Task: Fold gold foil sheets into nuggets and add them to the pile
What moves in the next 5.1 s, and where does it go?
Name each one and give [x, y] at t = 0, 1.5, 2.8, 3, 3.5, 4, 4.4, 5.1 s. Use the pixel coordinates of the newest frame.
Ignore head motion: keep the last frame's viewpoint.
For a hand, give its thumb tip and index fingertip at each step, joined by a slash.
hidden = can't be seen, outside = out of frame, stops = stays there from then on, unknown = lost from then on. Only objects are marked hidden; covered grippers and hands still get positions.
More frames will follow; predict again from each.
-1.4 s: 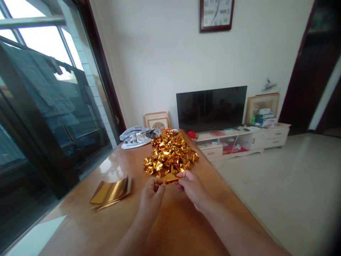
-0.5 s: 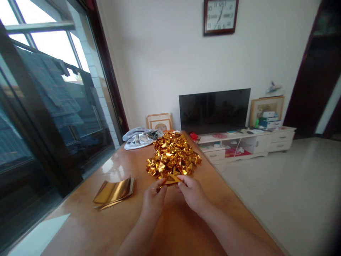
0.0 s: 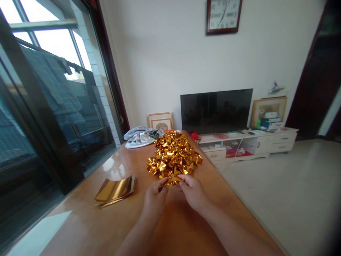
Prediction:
left hand: [168, 185]/[168, 178] [168, 189]/[171, 178] [169, 192]/[174, 183] [169, 192]/[173, 182] [170, 193]/[172, 187] stops
right hand: [180, 182]/[175, 177] [182, 183]/[179, 184] [181, 188]/[183, 194] [181, 187]/[183, 193] [182, 186]/[182, 192] [182, 186]/[183, 193] [181, 186]/[182, 194] [182, 183]/[184, 192]

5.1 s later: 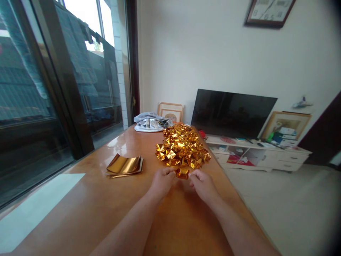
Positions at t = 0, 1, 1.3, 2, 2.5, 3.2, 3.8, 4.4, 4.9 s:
folded gold foil nugget: [183, 172] [186, 170] [186, 169] [185, 171] [183, 171] [177, 171] stops
right hand: [191, 174]/[191, 182] [195, 173]/[196, 178] [196, 172]/[196, 177] [193, 174]/[193, 179] [192, 173]/[193, 178] [188, 175]/[185, 176] [186, 177]/[182, 178] [186, 177]/[184, 182] [186, 177]/[184, 181]

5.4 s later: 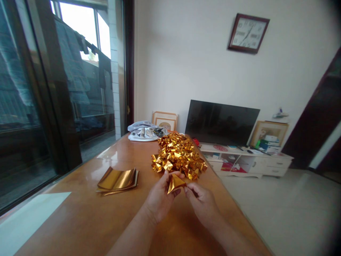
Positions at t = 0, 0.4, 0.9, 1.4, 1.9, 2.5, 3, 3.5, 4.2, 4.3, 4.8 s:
folded gold foil nugget: [176, 183] [182, 182] [184, 180] [183, 180] [182, 180] [179, 186] [178, 187] [178, 187] [179, 188] [179, 188] [178, 184]
left hand: [168, 172]/[178, 173] [170, 174]/[179, 172] [175, 177]/[177, 172] [176, 178]/[178, 173] [172, 174]/[176, 173] [176, 180]/[179, 182] [176, 182]/[181, 186] [175, 181]/[180, 184] [177, 179]/[180, 183] [177, 179]/[180, 183] [172, 175]/[179, 179]

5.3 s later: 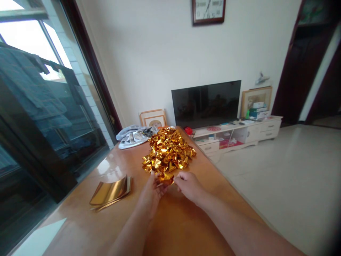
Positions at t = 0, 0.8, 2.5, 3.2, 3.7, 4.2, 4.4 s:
folded gold foil nugget: [166, 179] [167, 174] [146, 173] hidden hidden hidden hidden
left hand: [155, 172]/[164, 174] [163, 181]/[164, 178] [148, 168]/[146, 172] unknown
right hand: [176, 179]/[178, 186] [176, 179]/[178, 184] [176, 185]/[177, 188] [175, 185]/[176, 188] [175, 185]/[177, 188] [177, 188]/[181, 191] [177, 188]/[182, 192]

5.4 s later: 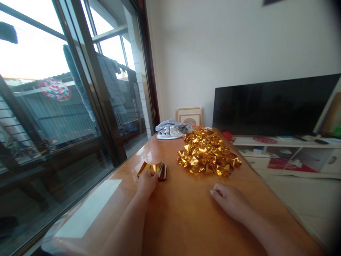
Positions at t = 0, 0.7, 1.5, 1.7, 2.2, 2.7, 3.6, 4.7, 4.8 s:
gold foil sheet with white back: [151, 170] [147, 166] [197, 186] [196, 190] [199, 189] stops
left hand: [156, 175]/[156, 179] [154, 167]/[151, 175] [179, 174]/[175, 176] [181, 176]/[177, 176] [198, 209]/[194, 199] [190, 207]/[193, 206] [191, 202]/[190, 209] [190, 200]/[185, 204] [189, 200]/[185, 204]
right hand: [214, 193]/[219, 198] [214, 193]/[219, 197] [207, 185]/[202, 178] [207, 192]/[202, 178] [210, 199]/[205, 196] [210, 198]/[207, 196] [213, 204]/[218, 212] [213, 202]/[218, 207] [213, 202]/[217, 206]

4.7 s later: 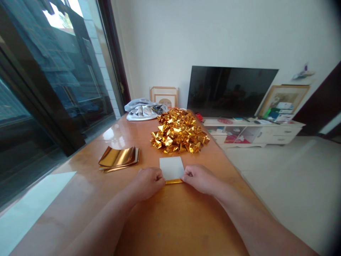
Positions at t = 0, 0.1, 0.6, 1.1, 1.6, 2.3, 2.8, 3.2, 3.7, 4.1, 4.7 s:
left hand: [162, 180]/[157, 185] [162, 180]/[157, 185] [163, 180]/[158, 185] [165, 181]/[175, 180] [168, 182]/[179, 184] [168, 182]/[178, 184] [168, 183]/[180, 184] [172, 185]/[177, 187] [173, 188]/[181, 185] [171, 193]/[175, 191] [157, 194]/[164, 190]
right hand: [184, 178]/[187, 181] [184, 178]/[187, 180] [184, 178]/[187, 180] [184, 178]/[186, 177] [189, 176]/[190, 176] [196, 197]/[183, 183] [192, 184]/[191, 186] [195, 191]/[191, 192] stops

